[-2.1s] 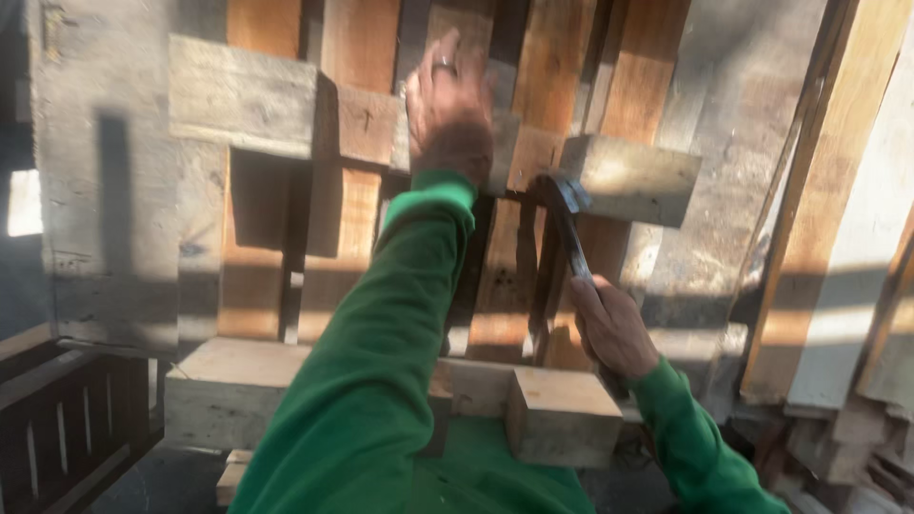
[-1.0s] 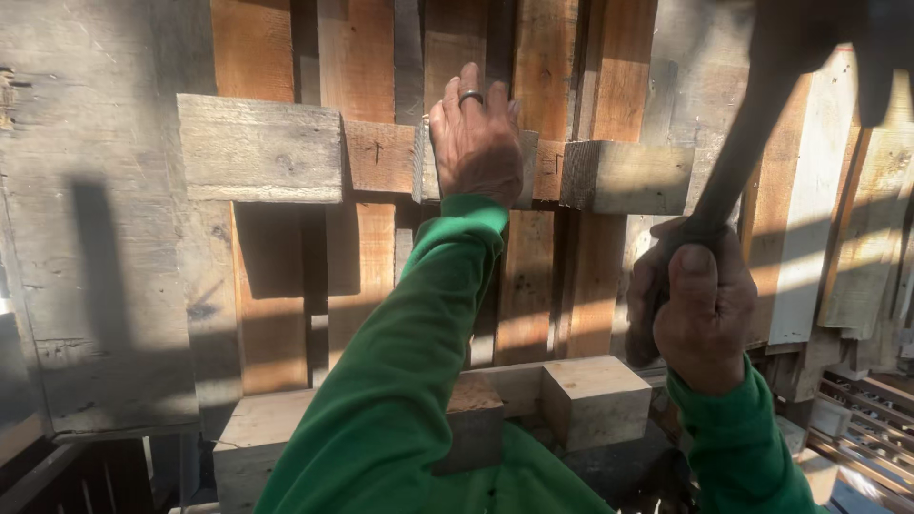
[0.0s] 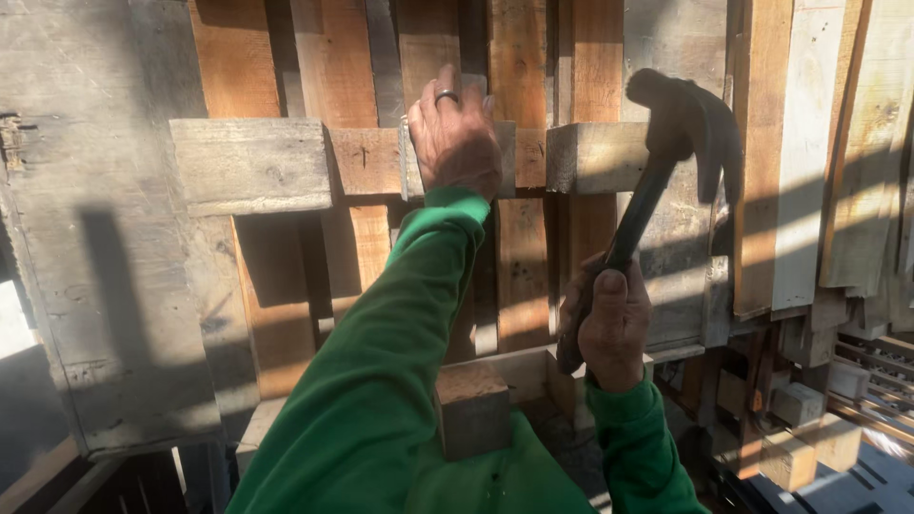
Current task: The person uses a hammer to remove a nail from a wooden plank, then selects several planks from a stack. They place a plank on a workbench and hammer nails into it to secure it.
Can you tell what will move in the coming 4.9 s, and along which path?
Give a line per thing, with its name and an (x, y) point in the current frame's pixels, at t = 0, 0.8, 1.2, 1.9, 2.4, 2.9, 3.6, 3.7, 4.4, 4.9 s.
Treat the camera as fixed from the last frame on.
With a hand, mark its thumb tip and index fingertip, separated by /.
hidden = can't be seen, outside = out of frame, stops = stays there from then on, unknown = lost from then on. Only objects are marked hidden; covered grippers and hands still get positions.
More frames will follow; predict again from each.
claw hammer: (643, 203) (351, 237) (440, 192) (382, 249) (424, 313) (676, 389) (768, 355) (743, 339) (757, 369) (757, 369)
bundle of pale short planks: (805, 157) (805, 157) (805, 157) (805, 157) (805, 157) (805, 157) (805, 157) (805, 157) (781, 145) (776, 227)
left hand: (489, 104)/(472, 95) (231, 89)/(189, 58) (245, 100)/(210, 73) (239, 82)/(209, 61) (176, 350)/(160, 328) (567, 414)/(545, 379) (695, 395)/(684, 368) (680, 384)/(661, 371) (700, 357)/(685, 341) (794, 290)/(753, 266)
right hand: (612, 283)/(590, 281) (393, 238)/(391, 259) (420, 265)/(412, 275) (405, 249)/(419, 278) (444, 321)/(459, 334) (642, 390)/(640, 380) (717, 353)/(736, 329) (711, 338)/(719, 321) (764, 283)/(802, 270) (819, 344)/(783, 317)

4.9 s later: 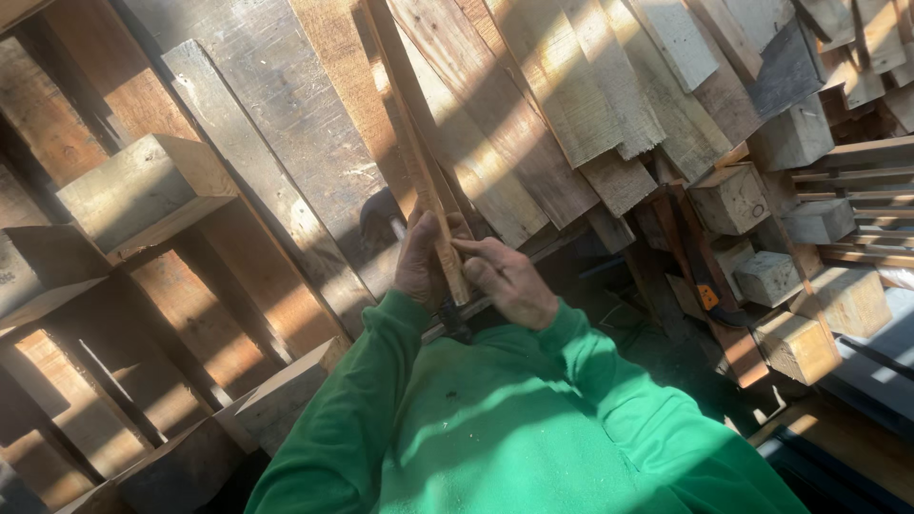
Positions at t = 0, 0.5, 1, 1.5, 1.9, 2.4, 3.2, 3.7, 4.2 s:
bundle of pale short planks: (414, 150) (362, 134) (352, 139) (367, 188) (333, 206) (323, 190) (309, 213) (313, 225) (333, 199)
long yellowish plank: (554, 71) outside outside outside stops
long pinkish grained plank: (500, 107) (500, 107) (500, 107) (500, 107) (500, 107) (500, 107) (500, 107) (500, 107) (481, 82)
left hand: (423, 220)/(435, 198) (334, 225)/(402, 200) (315, 229)/(391, 198) (330, 259)/(391, 223) (331, 331)/(377, 277) (314, 289)/(381, 253) (256, 249)/(347, 217) (303, 316)/(351, 281) (347, 309)/(388, 276)
right hand: (472, 270)/(455, 248) (548, 154)/(582, 91) (772, 82)/(695, 38) (554, 210)/(553, 211) (534, 212)/(525, 212) (587, 232)/(590, 242) (378, 356)/(338, 268) (469, 260)/(452, 259) (568, 208)/(549, 219)

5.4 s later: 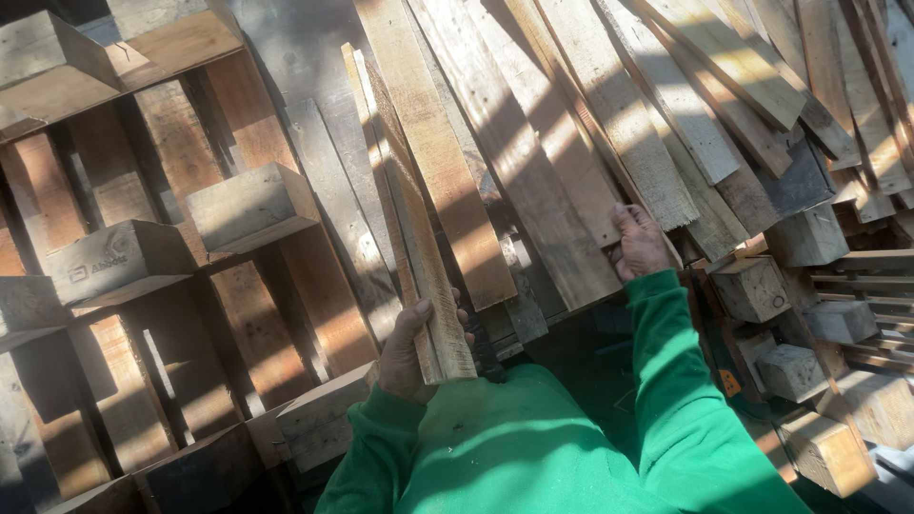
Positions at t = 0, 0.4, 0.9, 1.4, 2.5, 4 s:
bundle of pale short planks: (410, 228) (403, 222) (398, 225) (378, 234) (392, 246) (525, 163)
short cream and tan plank: (564, 136) (572, 121) (440, 227) (424, 218) (435, 231) (576, 170)
left hand: (421, 307)/(452, 295) (404, 294)/(447, 284) (418, 244)/(459, 244) (388, 248)/(436, 242) (406, 269)/(447, 262) (537, 258)/(535, 234)
right hand: (618, 206)/(615, 211) (624, 172)/(633, 164) (505, 334)/(487, 288) (472, 336)/(450, 281) (476, 351)/(460, 301) (615, 248)/(597, 222)

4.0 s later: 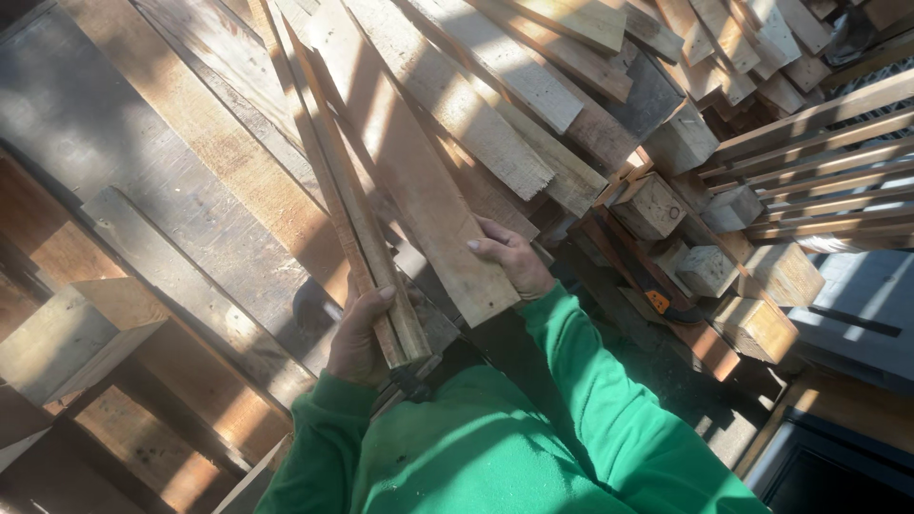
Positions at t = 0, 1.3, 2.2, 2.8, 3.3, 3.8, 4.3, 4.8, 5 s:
bundle of pale short planks: (340, 193) (401, 175) (487, 185) (354, 246) (399, 188) (411, 151) (406, 173) (331, 232) (322, 244)
long yellowish plank: (571, 17) (571, 17) (571, 17) (571, 17) outside (453, 76) stops
short cream and tan plank: (414, 171) (360, 169) (361, 130) (396, 166) stops
grey-brown plank: hidden hidden hidden outside outside outside outside (559, 34) (541, 87)
left hand: (386, 290)/(388, 256) (426, 265)/(381, 236) (437, 259)/(450, 244) (391, 298)/(390, 284) (439, 240)/(431, 235) (453, 196)/(444, 194) (446, 212)/(437, 207) (391, 269)/(376, 264) (374, 275)/(359, 266)
right hand: (472, 242)/(454, 216) (433, 245)/(417, 228) (513, 325)/(505, 267) (478, 221)/(474, 190) (551, 76)/(582, 36) (583, 59)/(604, 32) (584, 78)/(587, 54) (619, 99)/(616, 67) (605, 139)/(598, 110)

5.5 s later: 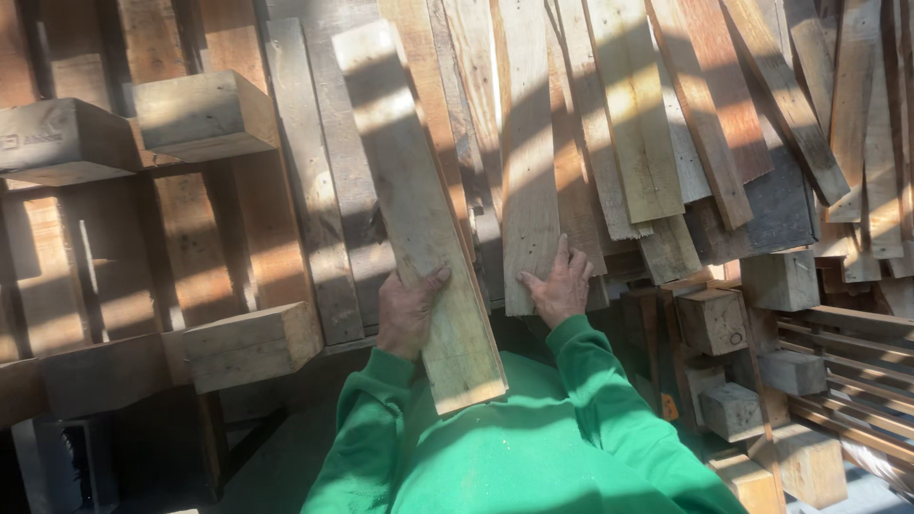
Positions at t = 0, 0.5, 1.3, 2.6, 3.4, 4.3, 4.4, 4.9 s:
bundle of pale short planks: (421, 221) (439, 150) (452, 118) (488, 175) (496, 201) (457, 160) (441, 151) (455, 162)
short cream and tan plank: (532, 150) (532, 161) (530, 120) (575, 98) (580, 114) stops
grey-brown plank: (530, 157) (507, 168) (503, 121) (541, 131) stops
reddish-brown plank: (725, 93) (725, 93) (725, 93) (725, 93) (705, 25) (726, 81) (681, 117) (484, 151)
left hand: (446, 272)/(438, 256) (461, 216)/(441, 209) (423, 95)/(474, 99) (505, 216)/(498, 213) (509, 229)/(498, 227) (440, 170)/(477, 174) (417, 159)/(457, 164) (414, 146)/(472, 142)
right hand: (518, 275)/(565, 233) (506, 258)/(536, 237) (564, 119)/(523, 112) (585, 236)/(604, 194) (714, 165)/(764, 139) (796, 209)/(796, 197) (752, 240)/(748, 239) (514, 245)/(530, 201)

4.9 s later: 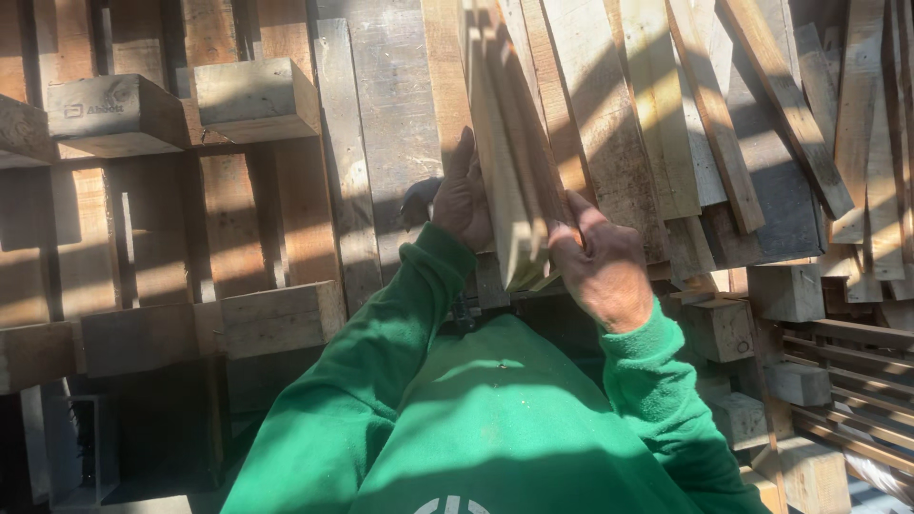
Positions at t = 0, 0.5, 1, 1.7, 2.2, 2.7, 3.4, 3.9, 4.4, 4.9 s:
bundle of pale short planks: (497, 150) (493, 127) (493, 164) (484, 161) (489, 165) (465, 173) (437, 186) (428, 188) (454, 164) (544, 173)
reddish-brown plank: (531, 136) (527, 111) (526, 163) (551, 171) (626, 165) (616, 149) (502, 103) (498, 107) (569, 160) (742, 199)
long pinkish grained plank: (532, 117) (532, 117) (532, 117) (532, 117) (532, 117) (532, 117) (541, 107) (537, 104) (533, 178) hidden
left hand: (463, 131)/(513, 134) (478, 84)/(516, 94) (489, 177)/(514, 191) (465, 212)/(467, 216) (488, 200)/(490, 199) (471, 219)/(464, 214) (439, 228)/(435, 224) (426, 231)/(425, 225) (461, 220)/(449, 212) (551, 170)/(534, 163)
right hand: (555, 223)/(569, 186) (566, 200)/(551, 163) (557, 245)/(528, 220) (565, 254)/(554, 251) (637, 238)/(652, 224) (604, 243)/(648, 223) (538, 251)/(560, 207) (528, 253)/(554, 202) (596, 220)/(593, 197) (755, 212)/(736, 187)

